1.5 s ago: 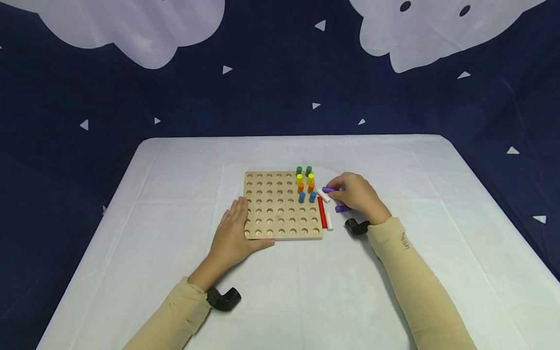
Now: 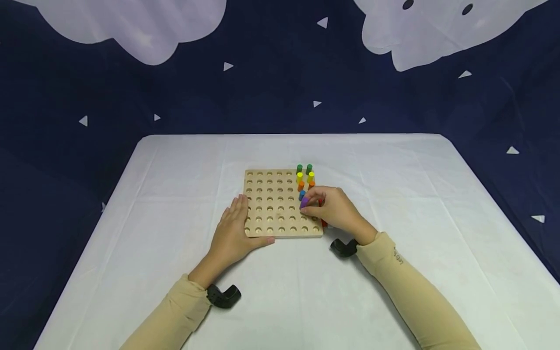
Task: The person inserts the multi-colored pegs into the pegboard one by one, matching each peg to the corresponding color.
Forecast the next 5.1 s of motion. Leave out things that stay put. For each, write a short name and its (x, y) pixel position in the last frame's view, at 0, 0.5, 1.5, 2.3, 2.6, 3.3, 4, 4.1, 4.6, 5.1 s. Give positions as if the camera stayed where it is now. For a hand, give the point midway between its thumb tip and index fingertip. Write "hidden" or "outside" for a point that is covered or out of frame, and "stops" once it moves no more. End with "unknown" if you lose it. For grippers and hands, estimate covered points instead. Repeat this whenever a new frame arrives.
purple peg: hidden hidden (343, 206) (333, 196) (320, 199) (315, 204) stops
white peg: (324, 192) (324, 192) (324, 192) (324, 192) (324, 192) (324, 192) (324, 191) (327, 192) (337, 202) (328, 197)
right hand: (303, 208) (303, 210) (341, 210) (331, 203) (319, 204) (313, 209) (326, 192) (327, 194) (336, 204) (329, 202)

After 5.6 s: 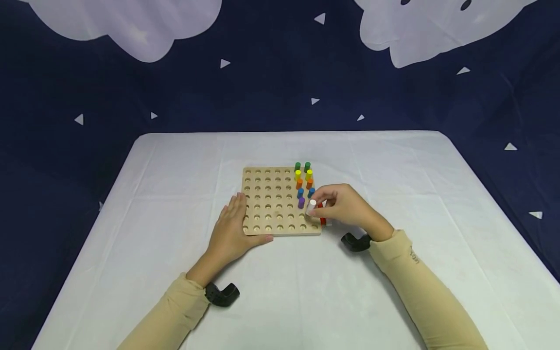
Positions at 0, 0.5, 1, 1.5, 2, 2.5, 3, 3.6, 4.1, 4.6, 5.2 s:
white peg: (312, 206) (302, 210) stops
white peg: (328, 222) (328, 222) (328, 222) (328, 222) (329, 219) (331, 210) (330, 203) (315, 207) (315, 210) stops
right hand: (311, 211) (302, 215) (301, 217) (325, 213) (332, 221) (332, 213) (331, 207) (317, 212) (316, 217) (320, 216) (327, 216)

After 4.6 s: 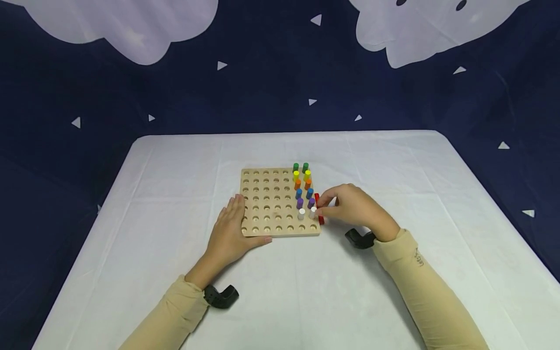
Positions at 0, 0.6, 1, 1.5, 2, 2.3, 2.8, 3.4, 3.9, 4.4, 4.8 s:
red peg: (321, 220) (321, 215) (331, 209) (328, 208) (310, 222) (305, 223) stops
red peg: (317, 199) (317, 199) (317, 199) (317, 199) (317, 199) (317, 199) (317, 199) (317, 201) (325, 204) (329, 205) (328, 210)
right hand: (318, 216) (325, 216) (331, 215) (330, 214) (313, 226) (305, 228) (303, 230) (321, 202) (329, 208) (331, 210) (330, 215)

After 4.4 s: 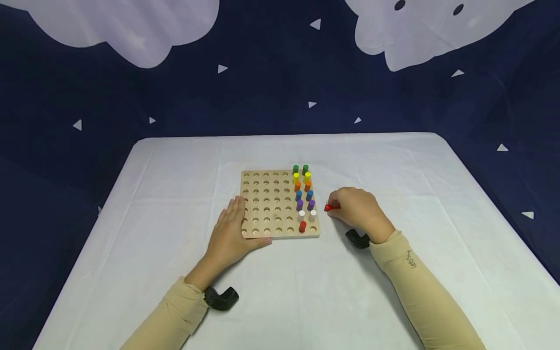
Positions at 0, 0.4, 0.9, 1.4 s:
red peg: (329, 207) (328, 212) (315, 224) hidden
right hand: (331, 212) (330, 216) (319, 230) unknown

